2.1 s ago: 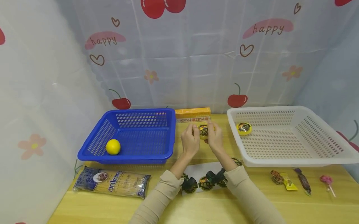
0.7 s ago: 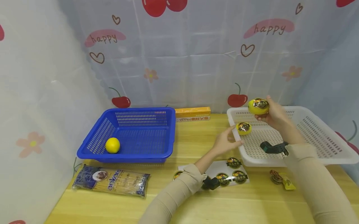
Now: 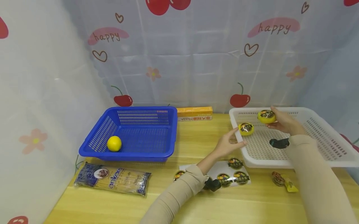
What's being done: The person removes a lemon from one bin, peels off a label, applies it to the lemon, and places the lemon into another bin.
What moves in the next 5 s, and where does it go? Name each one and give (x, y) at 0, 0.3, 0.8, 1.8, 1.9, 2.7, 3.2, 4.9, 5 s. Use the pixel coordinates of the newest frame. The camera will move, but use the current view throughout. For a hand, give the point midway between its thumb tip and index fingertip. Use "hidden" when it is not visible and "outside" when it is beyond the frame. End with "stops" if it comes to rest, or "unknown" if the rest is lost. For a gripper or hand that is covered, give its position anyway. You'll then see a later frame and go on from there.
yellow lemon: (266, 116) (265, 124) (262, 128) stops
left hand: (243, 135) (243, 135) (243, 135) (241, 135) (238, 134) (166, 104) (128, 106) (125, 139) (126, 139)
right hand: (269, 110) (263, 117) (265, 122) (269, 113) (267, 110) (215, 103) (188, 108) (174, 118) (174, 118)

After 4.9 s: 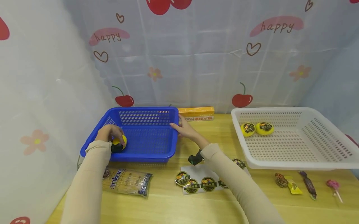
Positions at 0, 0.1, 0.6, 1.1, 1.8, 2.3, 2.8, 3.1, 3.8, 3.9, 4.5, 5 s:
yellow lemon: (119, 141) (120, 140) (132, 126) (148, 118) (192, 131) (207, 143) (205, 143) (204, 141) (200, 138) stops
left hand: (126, 140) (127, 140) (137, 123) (154, 114) (197, 130) (211, 141) (208, 141) (205, 140) (202, 136) (202, 136) (203, 149) (194, 168)
right hand: (176, 119) (176, 119) (180, 119) (196, 120) (220, 130) (227, 135) (227, 135) (226, 137) (216, 147) (214, 150) (208, 164) (211, 166)

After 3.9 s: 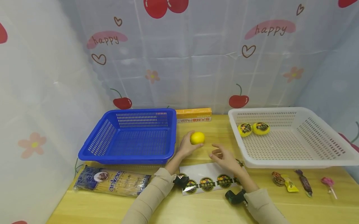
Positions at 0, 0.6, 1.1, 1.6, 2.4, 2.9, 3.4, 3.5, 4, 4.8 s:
white sheet of labels: (214, 177) (214, 177) (216, 177) (217, 173) (214, 169) (215, 169) (216, 173) stops
round black and gold label: (182, 178) (182, 178) (184, 178) (187, 171) (184, 160) (186, 161) (186, 162) stops
left hand: (200, 137) (201, 149) (192, 168) (192, 163) (191, 157) (190, 159) stops
right hand: (212, 150) (206, 164) (209, 166) (209, 160) (205, 152) (207, 153) (196, 163) (196, 165) (195, 171) (194, 168)

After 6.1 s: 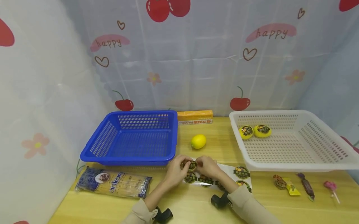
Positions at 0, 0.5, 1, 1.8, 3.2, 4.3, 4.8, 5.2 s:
yellow lemon: (199, 142) (199, 142) (199, 142) (199, 142) (202, 138) (205, 137) (204, 138) (201, 135)
round black and gold label: (189, 166) (191, 157) (197, 146) (198, 136) (199, 133) (206, 135) (205, 135) (202, 132)
left hand: (192, 162) (194, 156) (195, 144) (196, 136) (196, 134) (202, 131) (202, 131) (199, 133)
right hand: (198, 169) (210, 143) (214, 134) (213, 128) (205, 130) (211, 126) (207, 126) (204, 126)

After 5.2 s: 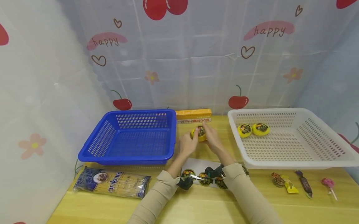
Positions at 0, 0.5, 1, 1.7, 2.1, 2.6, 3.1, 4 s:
yellow lemon: (199, 134) (198, 135) (199, 135) (199, 136) (201, 137) (202, 136) (218, 128) (274, 112)
round black and gold label: (200, 131) (199, 132) (200, 132) (199, 134) (201, 134) (203, 134) (221, 126) (277, 109)
left hand: (198, 132) (194, 129) (195, 129) (196, 132) (197, 130) (195, 134) (204, 130) (241, 132)
right hand: (202, 125) (200, 129) (201, 126) (202, 129) (206, 130) (206, 130) (222, 121) (276, 105)

